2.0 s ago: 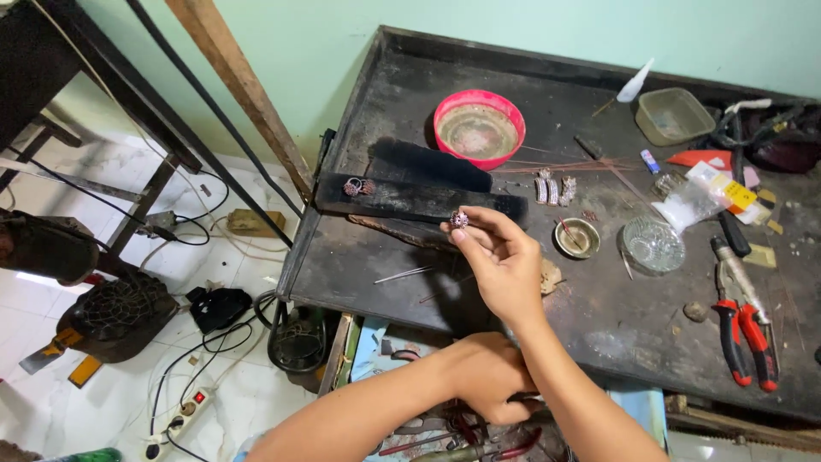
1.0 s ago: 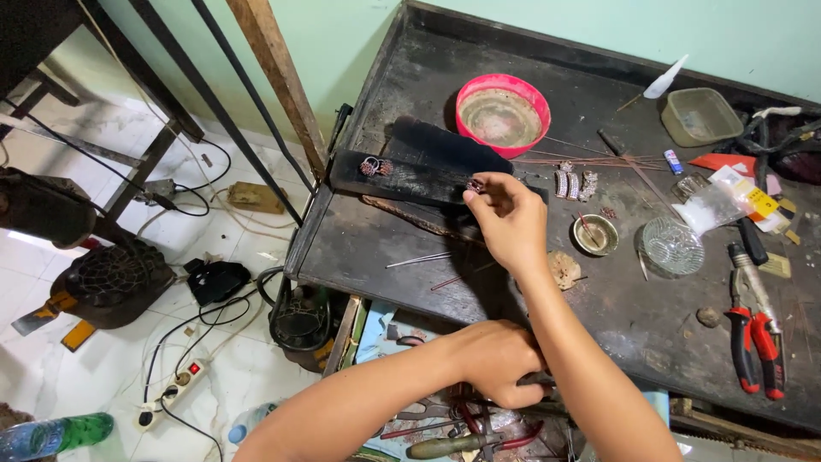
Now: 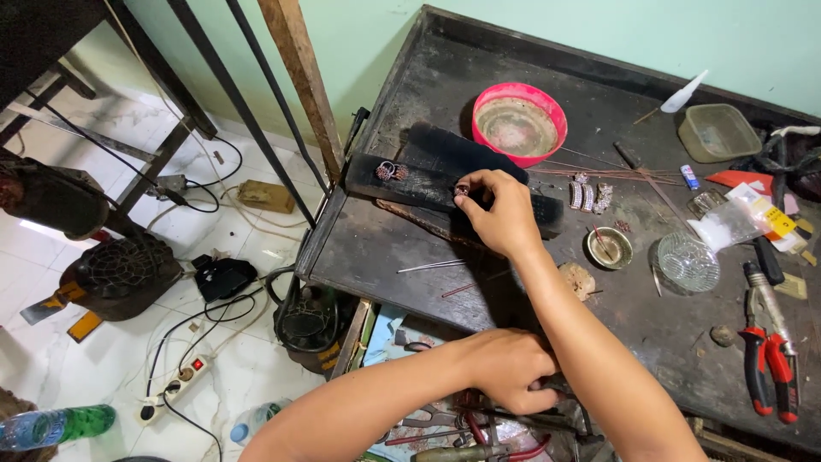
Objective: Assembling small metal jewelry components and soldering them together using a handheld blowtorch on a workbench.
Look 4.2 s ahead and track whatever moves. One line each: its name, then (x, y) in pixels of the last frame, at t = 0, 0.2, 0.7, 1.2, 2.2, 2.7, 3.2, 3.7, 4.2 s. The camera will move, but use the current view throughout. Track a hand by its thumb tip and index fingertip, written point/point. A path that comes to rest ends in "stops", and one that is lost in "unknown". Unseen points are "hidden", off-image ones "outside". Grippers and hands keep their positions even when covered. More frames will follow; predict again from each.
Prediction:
larger silver and copper ring: (390, 171) (390, 171) (390, 171) (390, 171) (390, 171) (390, 171) (391, 172) (440, 157) (689, 263)
thin metal tweezers: (430, 266) (430, 266) (430, 266) (430, 266) (451, 263) (414, 214) (375, 161) (418, 143) hidden
left hand: (551, 394)/(537, 380) (552, 395)/(535, 380) (550, 393)/(533, 378) (551, 393)/(538, 379) (448, 277)/(445, 264) (361, 173)/(359, 169) (362, 167)/(357, 170) (418, 153)/(410, 155) (676, 234)/(684, 233)
right hand: (460, 198)/(460, 187) (461, 198)/(461, 185) (461, 199)/(464, 181) (462, 201)/(463, 187) (654, 414)/(655, 399) unknown

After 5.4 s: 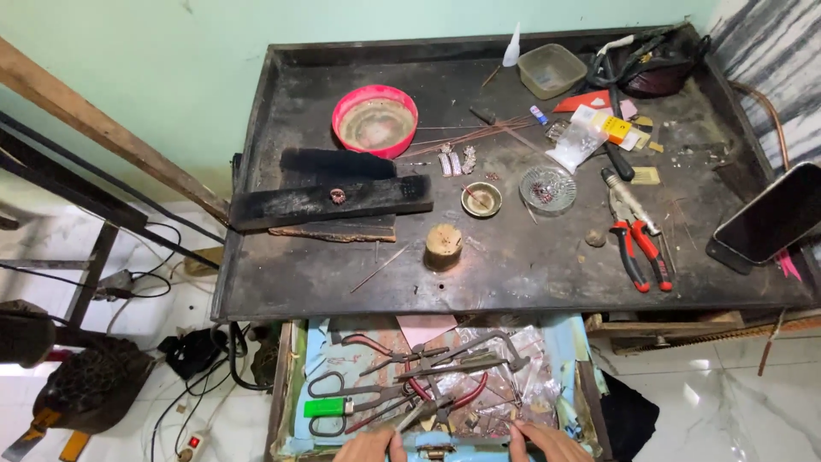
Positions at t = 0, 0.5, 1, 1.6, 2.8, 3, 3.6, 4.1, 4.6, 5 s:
light blue tool drawer: (436, 389) (425, 376) (429, 352) (438, 353) stops
metal blowtorch with hose: hidden hidden hidden (191, 289) (418, 322) (426, 318) (423, 316) (423, 312) (400, 309) (386, 302)
green lighter: (327, 407) (327, 407) (327, 407) (327, 407) (327, 407) (327, 407) (334, 369) (341, 330) (359, 264) (342, 351)
left hand: (402, 435)/(398, 443) (387, 360)/(386, 361) (164, 293)/(169, 289) (174, 261)/(178, 258) unknown
right hand: (511, 426)/(511, 419) (520, 363)/(523, 356) (505, 339)/(511, 335) (508, 340)/(511, 340) (420, 368)/(403, 346) (427, 366)/(410, 341) (432, 373)/(428, 328) (428, 368)/(432, 318) (406, 372)/(413, 318) (388, 354)/(396, 298)

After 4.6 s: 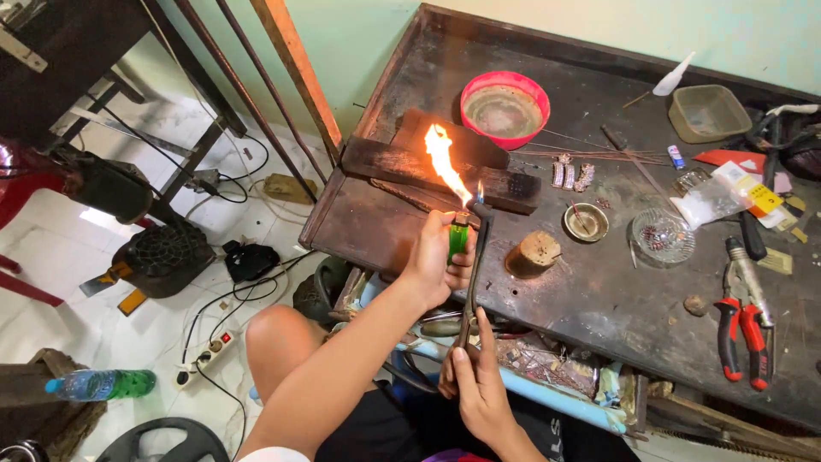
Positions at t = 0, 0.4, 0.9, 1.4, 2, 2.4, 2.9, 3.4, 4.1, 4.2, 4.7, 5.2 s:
metal blowtorch with hose: (471, 295) (462, 283) (397, 232) stops
green lighter: (458, 239) (410, 312) (405, 302) stops
left hand: (455, 217)/(464, 248) (427, 308)/(413, 299) (390, 264)/(389, 241) (392, 261)/(392, 232) (386, 259)/(387, 236) (385, 256)/(387, 231) (394, 262)/(396, 237) (394, 264)/(394, 238) (390, 265)/(388, 240) stops
right hand: (457, 355)/(480, 308) (449, 332)/(473, 283) (362, 387)/(353, 368) (357, 406)/(347, 362) (359, 412)/(349, 360) (360, 413)/(359, 358) (360, 413)/(347, 365) (361, 409)/(353, 360) (364, 417)/(361, 356) (362, 413)/(357, 358) (364, 421)/(363, 367) (363, 412)/(357, 360)

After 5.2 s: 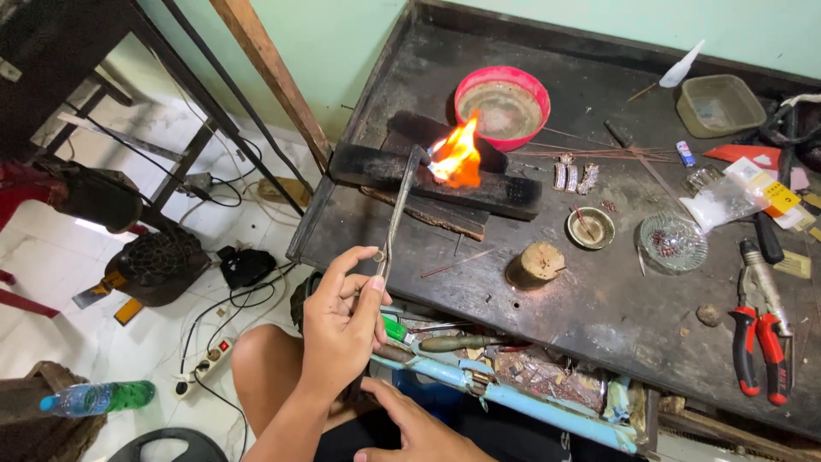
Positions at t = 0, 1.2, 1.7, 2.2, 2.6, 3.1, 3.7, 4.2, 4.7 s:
left hand: (377, 282)/(380, 254) (371, 280)/(374, 249) (373, 278)/(376, 250) (379, 278)/(381, 250) (374, 277)/(375, 249) (372, 279)/(374, 252) (373, 273)/(379, 242) (372, 269)/(379, 240) (370, 266)/(376, 238)
right hand: (355, 446)/(351, 382) (355, 444)/(350, 379) (354, 451)/(349, 381) (356, 451)/(352, 382) (357, 453)/(353, 381) (354, 449)/(345, 381) outside/(343, 387) (358, 451)/(341, 375) (356, 451)/(339, 371)

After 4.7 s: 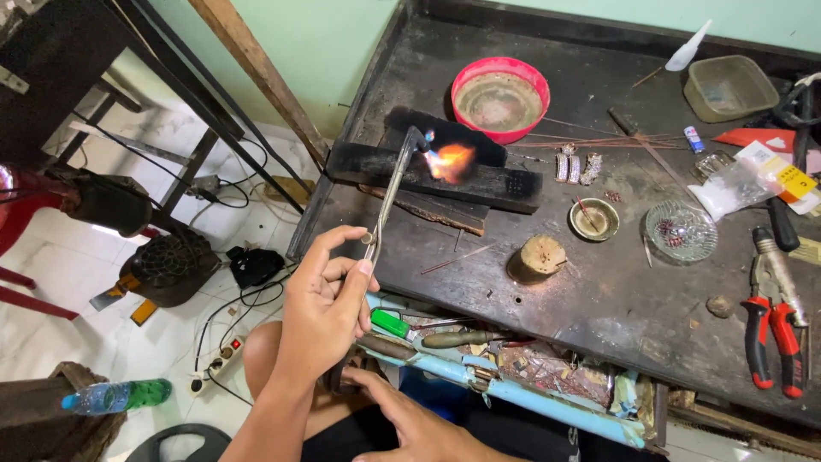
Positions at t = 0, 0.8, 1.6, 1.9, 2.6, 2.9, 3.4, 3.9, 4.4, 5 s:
metal blowtorch with hose: (377, 228) (373, 227) (358, 232) (357, 231) (354, 235) (354, 237) (378, 241) (385, 240) (379, 253) (386, 236)
left hand: (364, 263)/(370, 236) (360, 264)/(365, 234) (349, 266)/(348, 237) (348, 268)/(344, 242) (346, 268)/(343, 242) (346, 271)/(341, 247) (369, 277)/(367, 252) (375, 278)/(378, 250) (368, 292)/(367, 263) (373, 276)/(377, 245)
right hand: (354, 448)/(340, 368) (351, 449)/(340, 368) (349, 439)/(338, 368) (354, 441)/(345, 368) (355, 438)/(345, 371) (354, 439)/(342, 375) (365, 451)/(357, 376) stops

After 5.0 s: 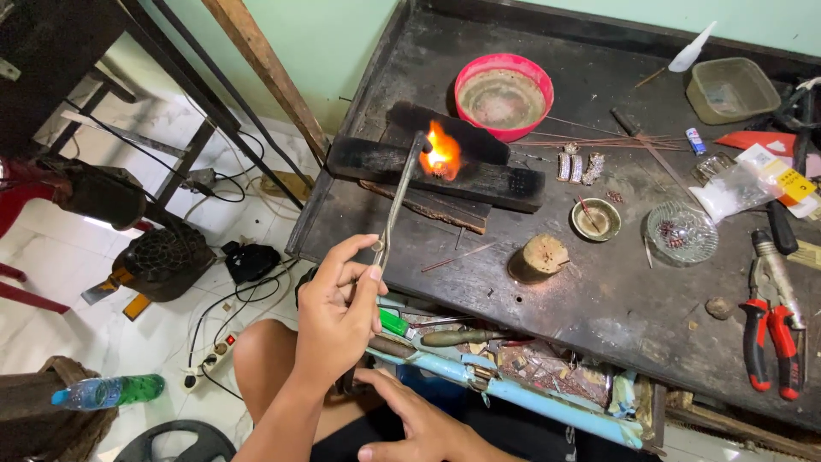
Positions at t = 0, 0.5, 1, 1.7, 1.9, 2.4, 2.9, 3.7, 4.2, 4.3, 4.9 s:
metal blowtorch with hose: (387, 232) (386, 248) (401, 241) (386, 240) (384, 244) (397, 249) (386, 240) (402, 248) (380, 238) (373, 240) (369, 243)
left hand: (375, 272)/(379, 240) (375, 287)/(378, 258) (388, 281)/(393, 254) (372, 281)/(377, 252) (371, 283)/(374, 256) (385, 287)/(389, 260) (373, 279)/(378, 250) (388, 287)/(395, 262) (369, 276)/(371, 246) (364, 276)/(366, 250) (359, 281)/(358, 253)

